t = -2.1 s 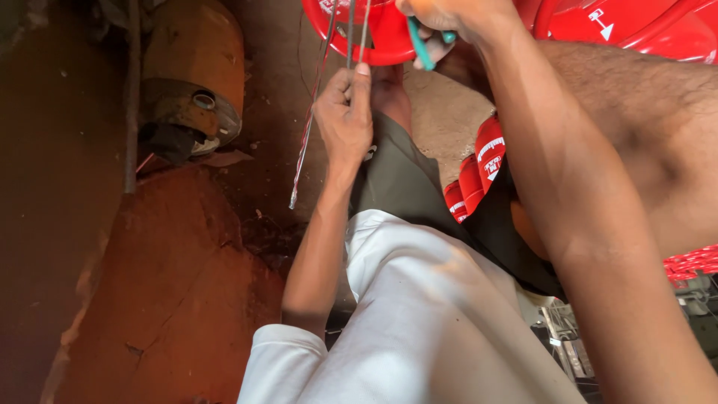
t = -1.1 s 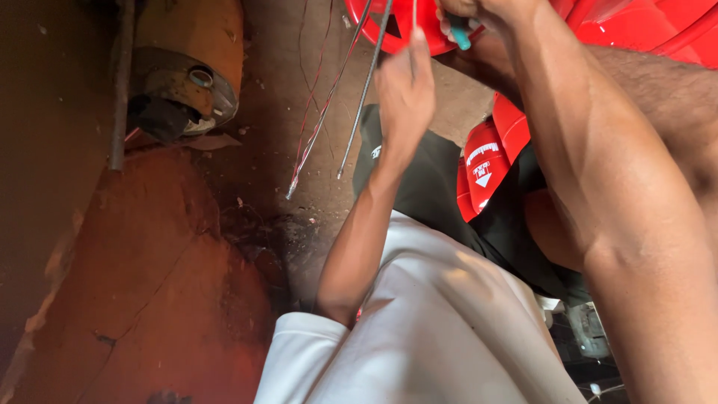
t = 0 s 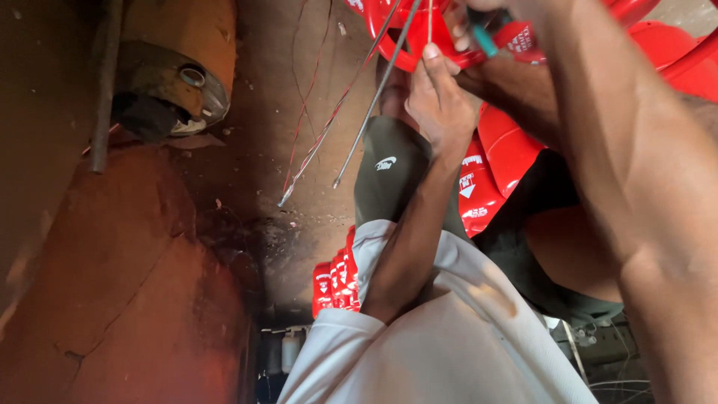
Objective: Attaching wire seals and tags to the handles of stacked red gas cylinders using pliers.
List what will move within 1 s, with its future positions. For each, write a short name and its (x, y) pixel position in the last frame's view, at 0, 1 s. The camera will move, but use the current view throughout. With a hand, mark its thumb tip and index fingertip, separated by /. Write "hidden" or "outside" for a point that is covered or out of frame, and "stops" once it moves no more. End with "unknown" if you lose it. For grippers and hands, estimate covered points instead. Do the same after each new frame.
thin bent wire hook: (431, 22) (460, 26)
left hand: (427, 50)/(450, 65) (461, 49)/(463, 31)

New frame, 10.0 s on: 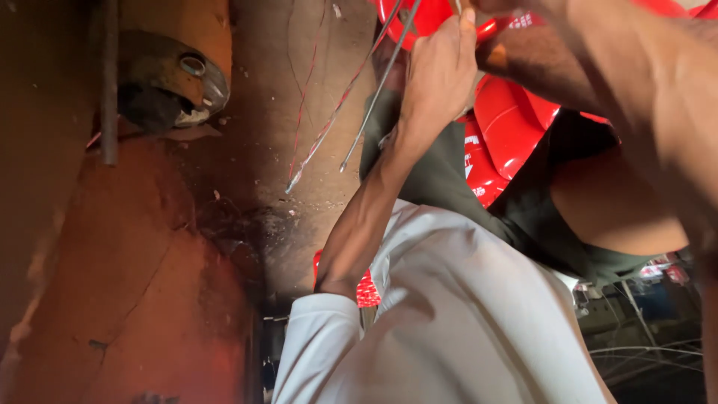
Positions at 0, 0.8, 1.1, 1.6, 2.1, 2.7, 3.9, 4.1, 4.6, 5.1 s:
teal-handled long-nose pliers: hidden hidden outside (276, 185) (162, 326) (226, 340) (214, 383) (223, 365) (238, 312) (240, 304)
thin bent wire hook: (458, 7) (461, 61) (463, 94) (193, 275) outside outside outside outside outside outside
small dark scrap piece: hidden hidden hidden (107, 225) outside outside outside outside outside outside
left hand: (467, 10)/(467, 39) (518, 96)/(506, 67) (478, 184)/(468, 181) (243, 330)/(256, 329) outside outside outside outside outside outside

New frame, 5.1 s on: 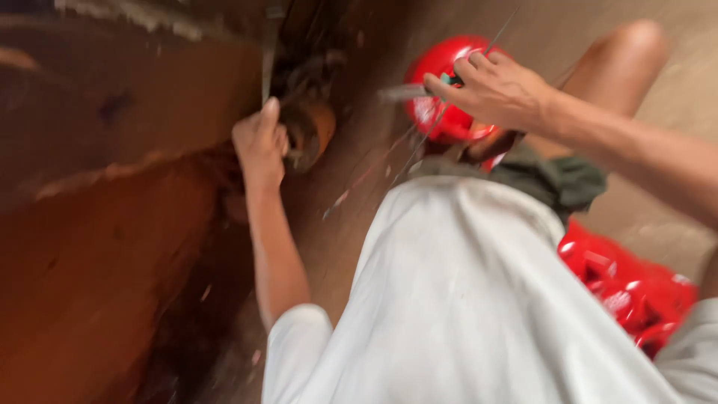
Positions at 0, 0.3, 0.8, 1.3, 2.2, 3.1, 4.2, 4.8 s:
teal-handled long-nose pliers: (432, 88) (432, 63) (399, 92) (400, 83) (395, 91) (422, 119) (367, 62) (550, 209)
thin bent wire hook: (268, 65) (314, 63) (345, 82) (354, 80) (345, 87) (340, 85) (288, 144) (548, 189)
small dark scrap piece: (275, 13) outside outside outside (358, 4) (364, 63) hidden hidden
left hand: (277, 113)/(274, 155) (305, 128)/(302, 168) (339, 152)/(332, 186) (347, 150)/(340, 185) (321, 147)/(328, 181) (281, 125)/(281, 160) (300, 187)/(314, 212) (507, 235)/(503, 237)
right hand: (469, 110)/(434, 87) (434, 86)/(428, 71) (414, 114)/(398, 123) (414, 102)/(391, 109) (395, 118)/(384, 108) (433, 145)/(424, 141) (369, 79)/(366, 75) (530, 223)/(535, 207)

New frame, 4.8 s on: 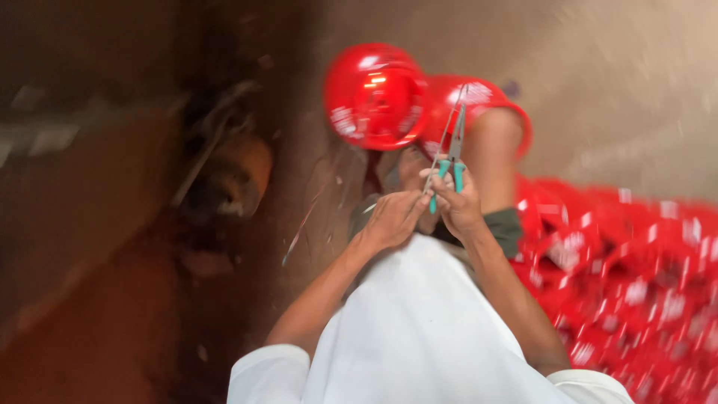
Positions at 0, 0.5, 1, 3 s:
teal-handled long-nose pliers: (454, 155) (573, 171) (582, 169) (589, 122)
thin bent wire hook: (445, 137) (579, 158) (545, 168) (565, 120)
long dark metal rod: (303, 15) (303, 15) (434, 150) (413, 137)
light probe with red wires: (305, 219) (305, 219) (305, 219) (335, 155)
left hand: (424, 198)/(425, 200) (456, 197)/(455, 193) (442, 182)/(436, 183) (326, 168)/(312, 171)
right hand: (439, 178)/(441, 158) (552, 174)/(565, 171) (575, 166)/(579, 163) (418, 93)/(420, 101)

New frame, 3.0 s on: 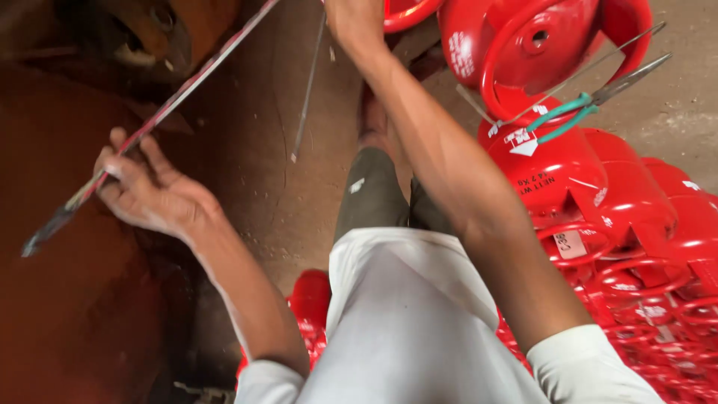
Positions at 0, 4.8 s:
light probe with red wires: (163, 112) (319, 101)
left hand: (108, 163)/(103, 153) (332, 113)/(317, 94)

